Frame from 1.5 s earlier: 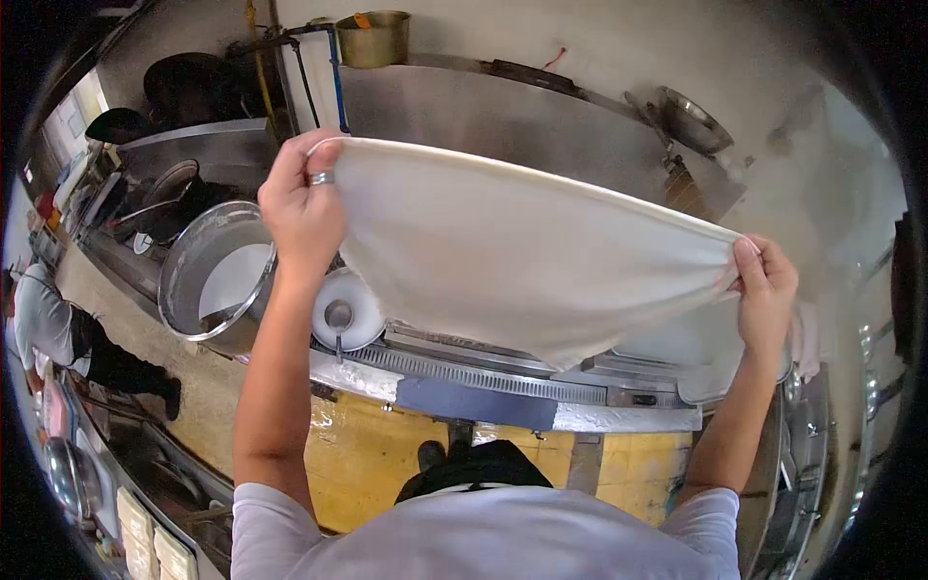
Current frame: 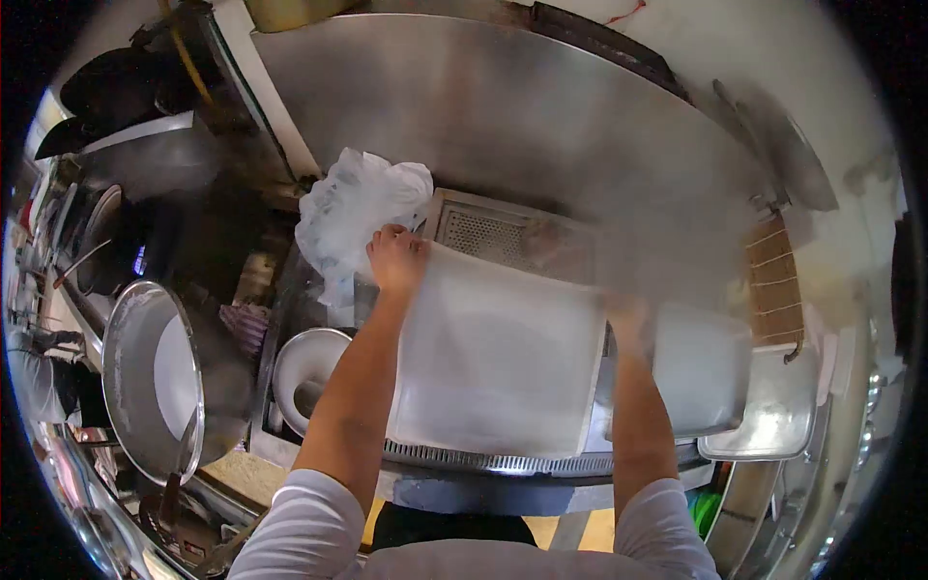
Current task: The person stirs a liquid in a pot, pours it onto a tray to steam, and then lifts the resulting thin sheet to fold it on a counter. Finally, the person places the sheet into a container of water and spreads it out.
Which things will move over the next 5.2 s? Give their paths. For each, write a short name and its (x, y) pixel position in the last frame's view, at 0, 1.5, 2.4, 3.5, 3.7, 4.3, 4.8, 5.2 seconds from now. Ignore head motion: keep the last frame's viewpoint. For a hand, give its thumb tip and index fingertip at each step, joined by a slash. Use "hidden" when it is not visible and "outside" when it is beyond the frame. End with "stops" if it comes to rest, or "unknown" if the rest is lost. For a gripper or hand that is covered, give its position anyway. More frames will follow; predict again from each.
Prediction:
left hand: (422, 245)/(416, 244) (421, 253)/(426, 228) (421, 427)/(419, 407) (423, 484)/(421, 470) (406, 493)/(406, 478) (416, 514)/(414, 501) (463, 531)/(461, 518) (355, 573)/(340, 561)
right hand: (612, 288)/(617, 287) (420, 283)/(417, 276) (574, 442)/(572, 439) (573, 435)/(600, 407) (507, 415)/(514, 403) (501, 422)/(505, 421) (519, 479)/(517, 469) (376, 579)/(348, 553)

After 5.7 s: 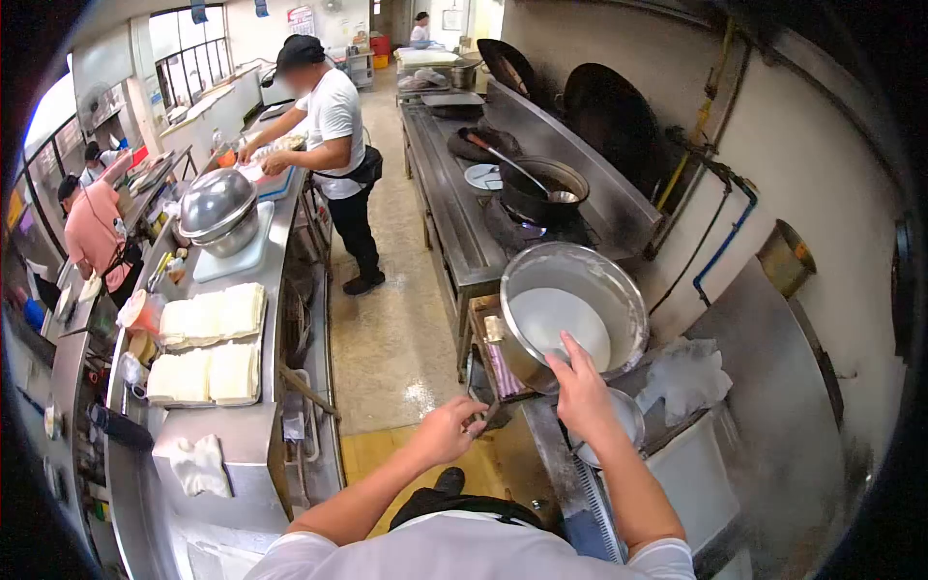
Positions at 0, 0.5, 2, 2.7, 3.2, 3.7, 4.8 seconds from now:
long wooden-handled ladle: (582, 346) (574, 321) (598, 359) (615, 347) (591, 335) (586, 355) (607, 353)
left hand: (482, 426)/(485, 409) (473, 399)/(478, 385) (556, 365)/(555, 359) stops
right hand: (563, 384)/(552, 354) (608, 335)/(618, 337) (639, 380)/(643, 379) (652, 376)/(653, 378) (612, 387)/(618, 382) (631, 381)/(631, 382) (637, 380)/(631, 392)

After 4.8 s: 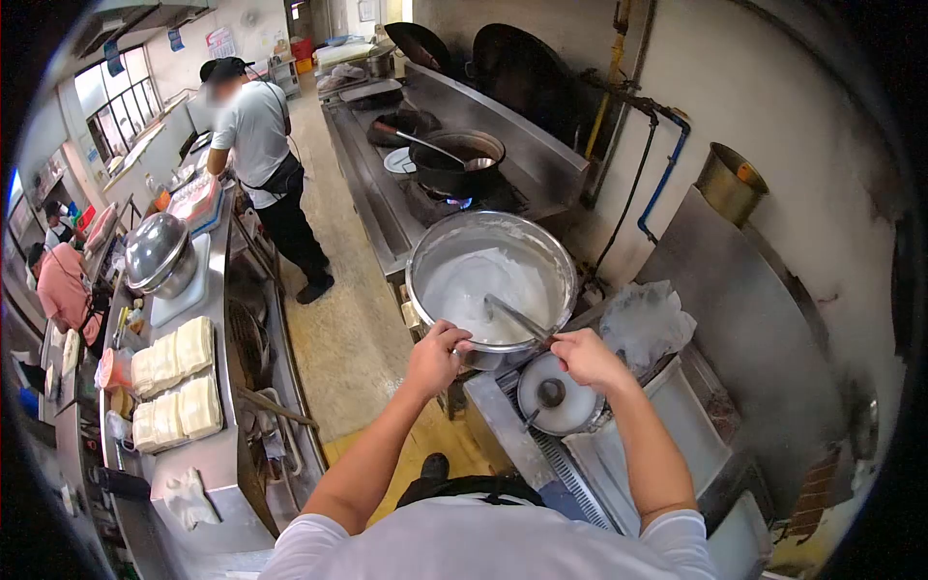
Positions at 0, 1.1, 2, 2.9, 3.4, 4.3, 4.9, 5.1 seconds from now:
long wooden-handled ladle: (522, 320) (555, 337) (480, 238) (393, 280) (398, 278) (464, 248) stops
small metal scoop: (551, 393) (543, 409) (592, 360) (506, 271) (502, 305) (605, 337) (680, 457) (685, 462)
left hand: (470, 342)/(469, 337) (579, 347)/(596, 343) (490, 235)/(492, 229) (403, 266)/(403, 260) (410, 262)/(406, 254) (518, 389)/(515, 380) (611, 471)/(609, 465) (617, 470)/(614, 464)
right hand: (555, 346)/(553, 359) (562, 423)/(566, 406) (572, 375)/(571, 371) (510, 274)/(512, 274) (500, 309)/(503, 310) (626, 360)/(619, 357) (680, 474)/(677, 481) (686, 476)/(681, 481)

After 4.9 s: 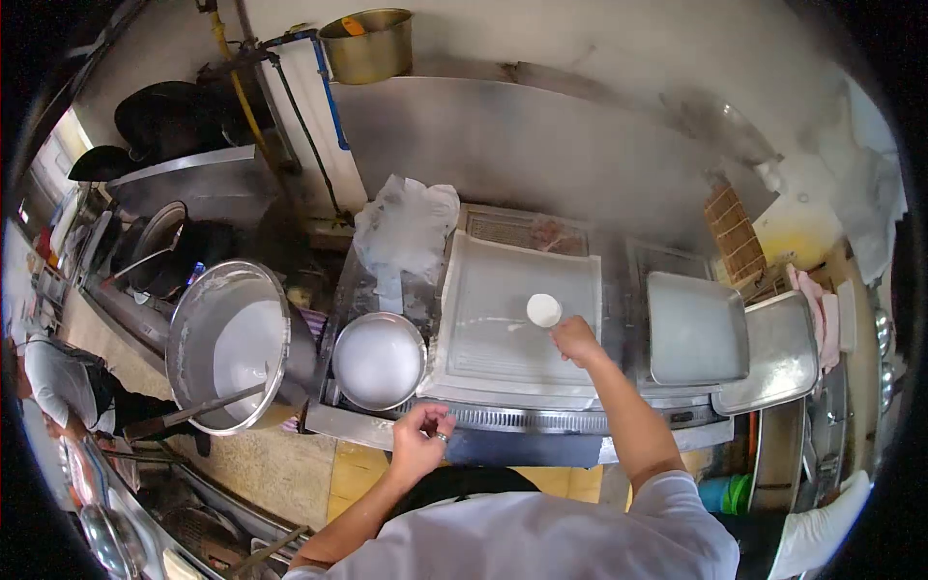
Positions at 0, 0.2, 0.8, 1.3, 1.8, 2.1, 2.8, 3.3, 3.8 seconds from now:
small metal scoop: (544, 310) (556, 307) (544, 335) (560, 321) (574, 264) (592, 292) (618, 299) (591, 306) (504, 318)
left hand: (449, 418)/(445, 413) (454, 413)/(448, 408) (413, 414)/(412, 408) (397, 406)/(395, 401) (491, 396)/(478, 367) (516, 354)/(487, 326) (574, 305)/(554, 275) (506, 337)/(497, 313) (383, 373)/(379, 361)
right hand: (550, 334)/(554, 342) (562, 327)/(560, 336) (557, 359)/(558, 361) (576, 345)/(577, 343) (584, 309)/(583, 290) (589, 345)/(588, 325) (605, 363)/(600, 345) (597, 361)/(593, 339) (529, 368)/(521, 349)

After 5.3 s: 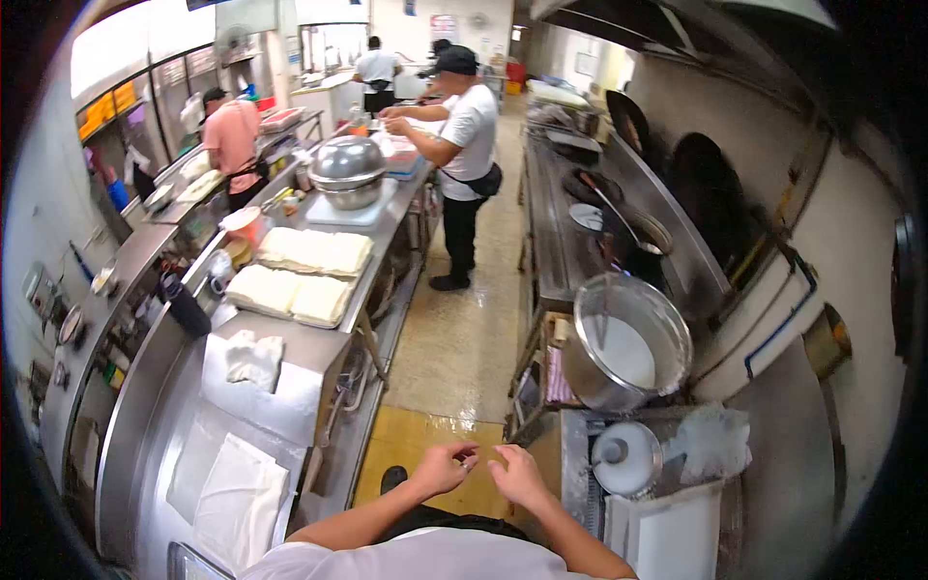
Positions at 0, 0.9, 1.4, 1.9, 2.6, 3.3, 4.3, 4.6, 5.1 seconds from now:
steel steamer lid: (268, 377) (240, 353) (248, 348) (452, 420) outside (701, 542) (687, 545) (696, 528) (692, 553)
small white rag: (252, 360) (215, 342) (232, 336) (434, 419) (682, 573) (722, 539) (706, 543) (719, 533) (712, 542)
left hand: (477, 459)/(476, 446) (252, 378)/(243, 368) (259, 374)/(252, 361) (429, 471)/(436, 442) (613, 566)/(633, 545) (643, 503)/(655, 488) (660, 504)/(674, 489) (641, 499)/(653, 482) (557, 549)/(560, 526)
right hand: (491, 463)/(497, 448) (250, 352)/(253, 343) (266, 351)/(270, 343) (458, 438)/(467, 423) outside (735, 540)/(736, 549) (718, 542)/(726, 549) (701, 534)/(713, 535) (573, 548)/(579, 541)

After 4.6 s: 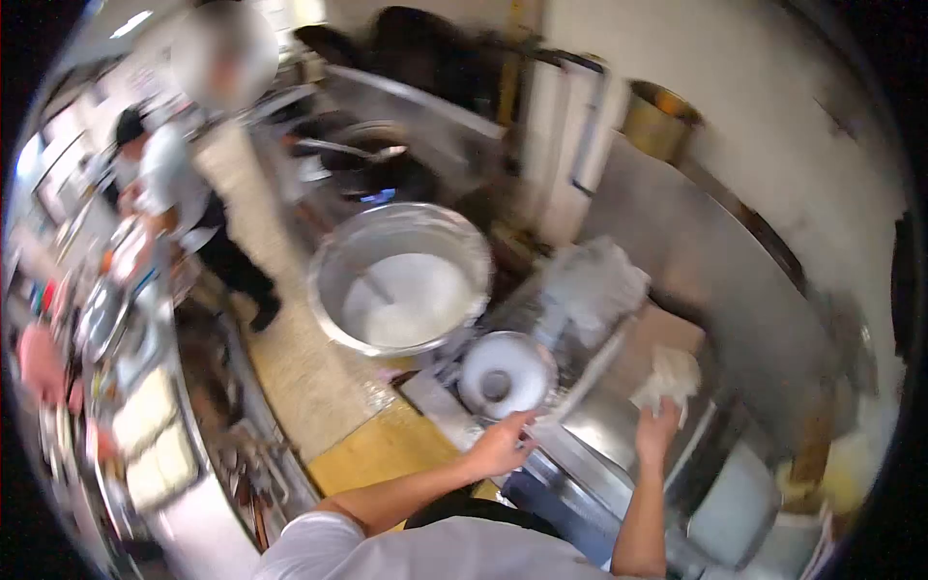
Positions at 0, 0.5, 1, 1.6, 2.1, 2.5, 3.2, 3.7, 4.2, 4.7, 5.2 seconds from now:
white steaming cloth: outside outside outside outside outside outside outside outside outside outside (786, 550)
steel steamer lid: (638, 391) (654, 410) stops
left hand: (535, 442)/(536, 415) (493, 536)/(479, 514) outside outside outside outside outside outside outside outside (807, 523)/(813, 507)
right hand: (644, 409)/(660, 398) (505, 531)/(505, 521) outside outside outside outside outside outside outside outside unknown

